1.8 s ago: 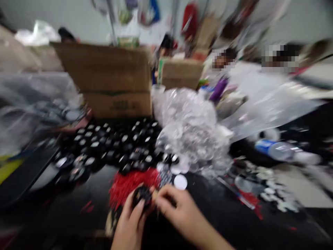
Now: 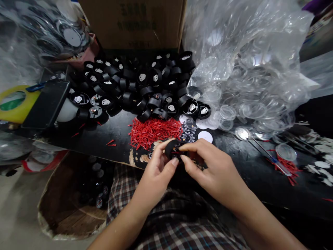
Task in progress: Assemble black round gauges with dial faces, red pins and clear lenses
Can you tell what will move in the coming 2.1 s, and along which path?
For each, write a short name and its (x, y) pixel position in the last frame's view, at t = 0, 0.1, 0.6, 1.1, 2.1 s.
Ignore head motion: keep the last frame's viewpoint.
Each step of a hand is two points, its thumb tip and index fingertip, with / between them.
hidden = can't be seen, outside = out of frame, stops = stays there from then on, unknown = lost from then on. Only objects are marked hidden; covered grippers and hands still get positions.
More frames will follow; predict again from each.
black round gauge with dial face: (174, 149) (175, 149) (181, 148) (181, 147) (182, 151)
clear round lens: hidden hidden hidden (233, 112) (183, 149)
left hand: (178, 156)/(176, 141) (178, 156)/(176, 139) (173, 148)/(174, 138) (175, 145)/(176, 139) (184, 150)/(186, 140)
right hand: (184, 155)/(181, 155) (184, 154)/(179, 153) (214, 123)/(208, 125) (227, 113)/(230, 106) (185, 160)/(183, 138)

